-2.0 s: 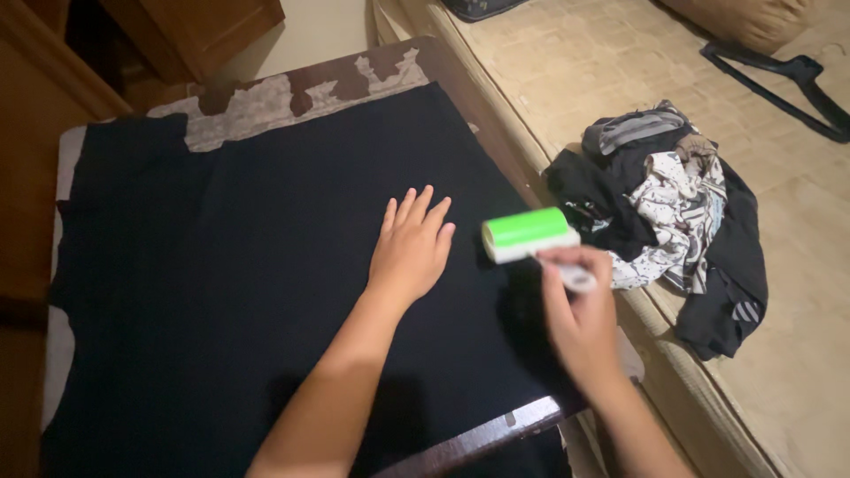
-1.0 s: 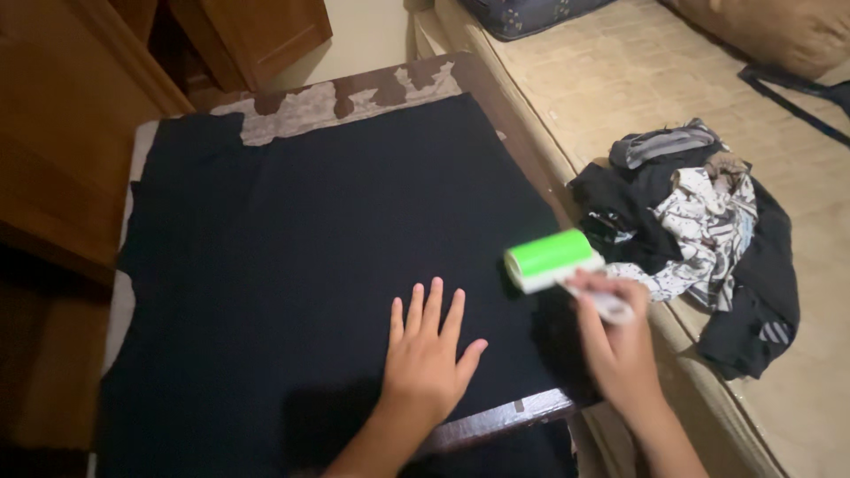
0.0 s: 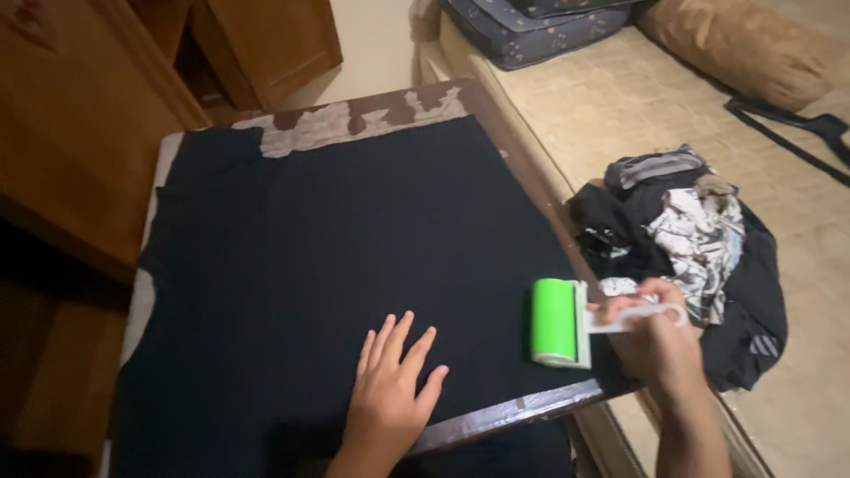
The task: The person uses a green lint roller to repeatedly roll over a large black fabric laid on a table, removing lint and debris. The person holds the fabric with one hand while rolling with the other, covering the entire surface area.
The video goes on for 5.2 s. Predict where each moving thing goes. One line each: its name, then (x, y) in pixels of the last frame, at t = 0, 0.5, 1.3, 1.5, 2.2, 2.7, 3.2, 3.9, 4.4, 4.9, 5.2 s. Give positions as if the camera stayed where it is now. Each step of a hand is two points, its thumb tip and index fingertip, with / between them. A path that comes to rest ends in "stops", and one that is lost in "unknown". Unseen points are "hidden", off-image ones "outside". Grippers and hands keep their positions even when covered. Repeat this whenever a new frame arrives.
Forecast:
green lint roller with white handle: (568, 321) (496, 311) (508, 350) (478, 368) (549, 342) (465, 355) (587, 334) (447, 352) (595, 319) (462, 339) (442, 348)
left hand: (442, 368)/(428, 330) (420, 370)/(406, 335) (410, 377)/(399, 338) (394, 373)/(380, 335) (399, 376)/(359, 329) (391, 371)/(361, 328) (393, 371)/(361, 329) (372, 365)/(361, 334) stops
right hand: (642, 313)/(641, 289) (558, 284)/(550, 257) (549, 315)/(583, 272) (514, 337)/(549, 296) (601, 322)/(641, 291) (502, 336)/(532, 295) (641, 306)/(677, 284) (484, 321)/(510, 280) (653, 302)/(683, 280) (503, 316)/(558, 266) (494, 338)/(513, 292)

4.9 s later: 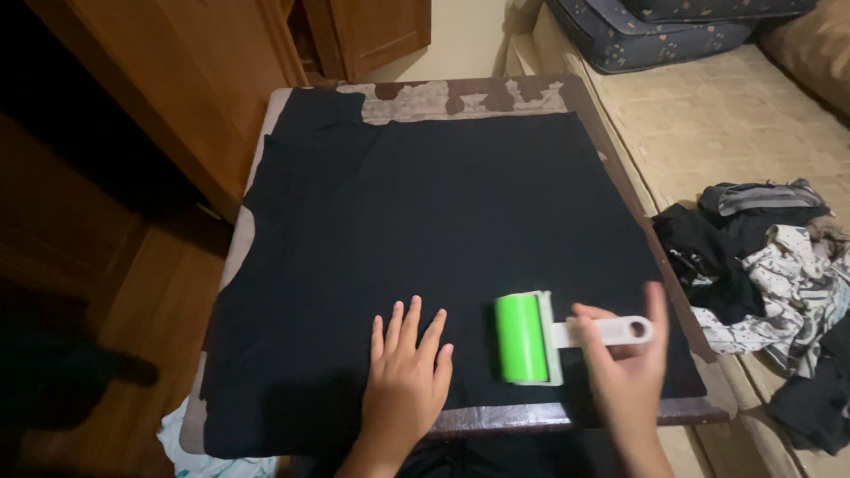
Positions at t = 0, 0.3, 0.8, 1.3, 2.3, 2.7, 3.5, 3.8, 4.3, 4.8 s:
green lint roller with white handle: (538, 337) (515, 342) (590, 382) (525, 289) (561, 282) (597, 296) (589, 242) (593, 247) (635, 345) (602, 268)
left hand: (450, 348)/(440, 316) (451, 349)/(440, 317) (451, 351)/(440, 318) (451, 351)/(439, 316) (475, 373)/(438, 311) stops
right hand: (588, 324)/(656, 284) (574, 344)/(599, 302) (628, 410)/(660, 385) (546, 305)/(573, 292) (575, 290)/(604, 283) (613, 310)/(644, 304) (602, 241)/(633, 238) (608, 245)/(641, 243) (656, 363)/(692, 362) (645, 272)/(676, 265)

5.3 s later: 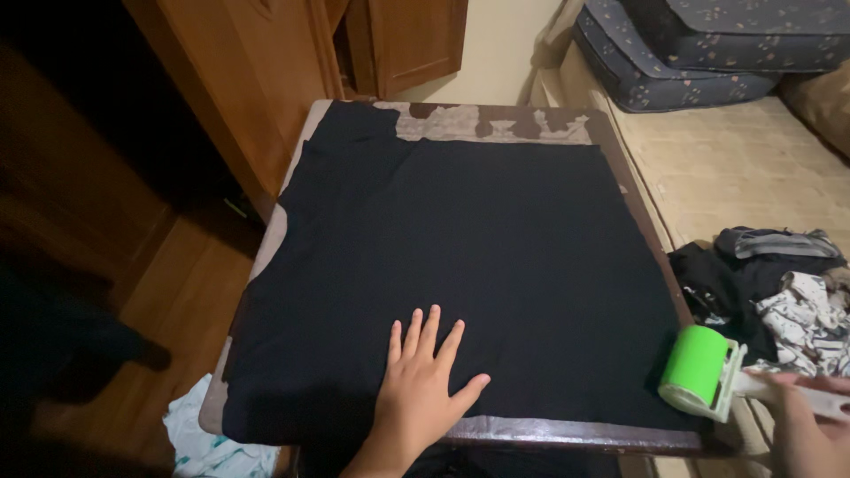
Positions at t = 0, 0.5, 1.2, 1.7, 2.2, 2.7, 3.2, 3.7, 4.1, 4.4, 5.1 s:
green lint roller with white handle: (712, 376) (573, 305) (685, 397) (496, 403) (637, 382) (547, 364) (487, 362) (633, 369) (472, 363) (453, 366) (634, 367)
left hand: (485, 379)/(456, 324) (483, 375)/(454, 324) (484, 378)/(458, 325) (388, 339)/(366, 305) (361, 337)/(332, 305) stops
right hand: (783, 388)/(795, 389) (621, 305)/(646, 293) (760, 389)/(755, 383) (545, 377)/(560, 352) (707, 379)/(735, 362) (607, 356)/(632, 336) (540, 351)/(558, 331) (699, 361)/(731, 349) (525, 349)/(541, 330) (504, 352)/(522, 331) (704, 365)/(732, 353)

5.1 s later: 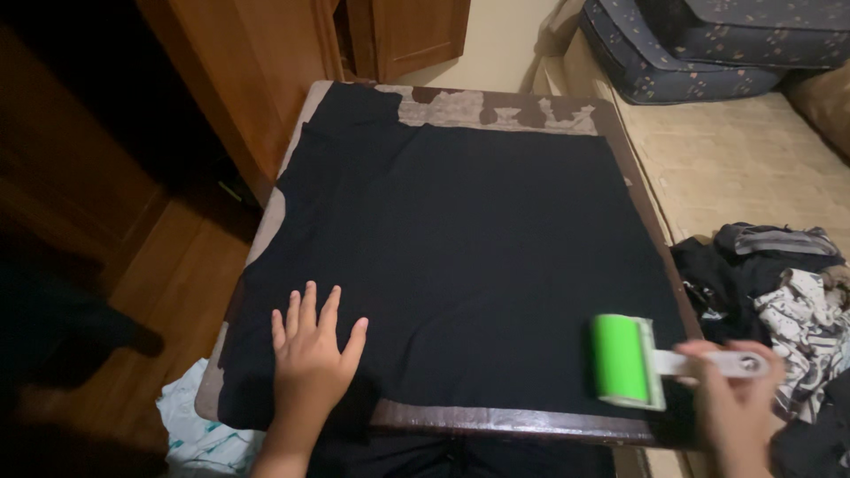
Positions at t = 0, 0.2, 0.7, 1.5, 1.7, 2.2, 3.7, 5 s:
green lint roller with white handle: (636, 360) (536, 349) (490, 353) (566, 348) (452, 351) (528, 347) (493, 347) (426, 347)
left hand: (362, 323)/(331, 291) (362, 325)/(331, 291) (362, 325)/(332, 293) (360, 324)/(329, 292) (359, 324)/(329, 292) (360, 323)/(330, 289) (325, 321)/(288, 291) (322, 321)/(286, 290)
right hand: (707, 360)/(736, 349) (594, 341)/(614, 321) (543, 342)/(561, 323) (625, 340)/(647, 325) (503, 337)/(521, 319) (582, 336)/(602, 319) (547, 337)/(569, 318) (475, 350)/(498, 330)

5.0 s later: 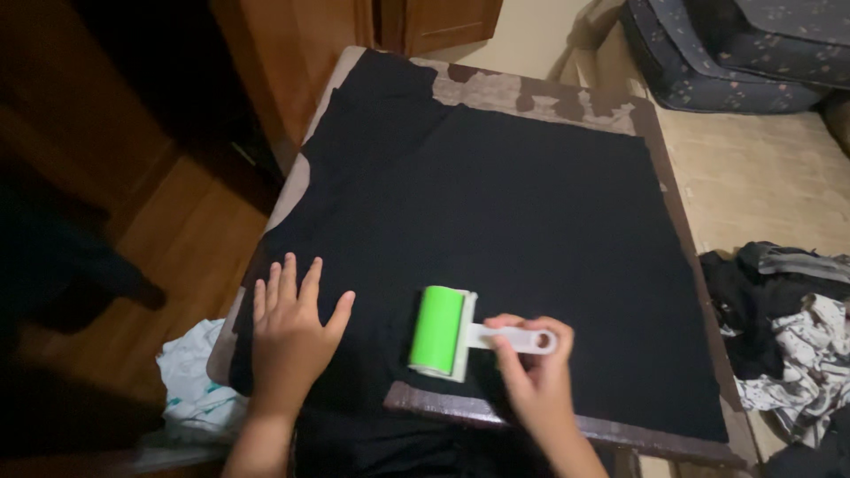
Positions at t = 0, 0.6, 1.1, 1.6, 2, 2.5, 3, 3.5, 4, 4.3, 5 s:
green lint roller with white handle: (452, 333) (664, 380) (505, 350) (408, 352) (525, 362) (609, 366) (379, 376) (517, 358) (605, 368) (491, 348) (366, 312)
left hand: (349, 296)/(315, 261) (350, 297)/(314, 260) (348, 296)/(313, 260) (345, 299)/(311, 265) (344, 300)/(312, 264) (340, 300)/(310, 266) (326, 297)/(310, 269) (327, 297)/(308, 269) (325, 298)/(306, 269) (319, 305)/(305, 278) (408, 343)/(407, 298)
right hand: (501, 343)/(527, 325) (735, 382)/(769, 383) (561, 346)/(584, 330) (461, 351)/(482, 331) (585, 359)/(610, 340) (676, 361)/(707, 353) (425, 357)/(443, 339) (573, 348)/(593, 330) (672, 369)/(706, 362) (544, 346)/(573, 331) (399, 349)/(413, 311)

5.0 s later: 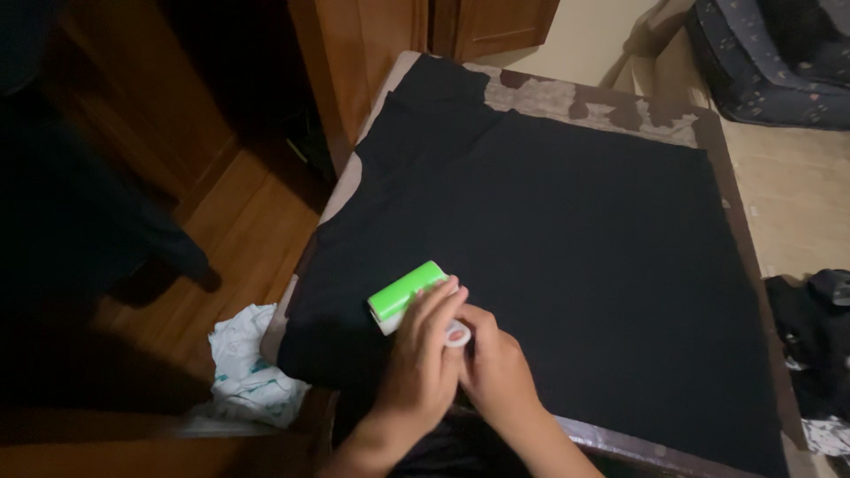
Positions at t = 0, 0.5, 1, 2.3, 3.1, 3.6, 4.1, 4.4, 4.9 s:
green lint roller with white handle: (414, 301) (397, 268) (396, 273) (388, 265) (354, 263) (342, 282) (336, 303) (358, 243) (320, 326)
left hand: (455, 334)/(457, 291) (393, 270)/(404, 252) (392, 253)/(383, 255) (389, 211)/(382, 221) (342, 237)/(338, 246) (327, 251)/(323, 263) (312, 285)/(311, 295) (340, 208)/(338, 220) (291, 299)/(294, 316)
right hand: (443, 341)/(459, 305) (451, 323)/(453, 302) (521, 328)/(542, 296) stops

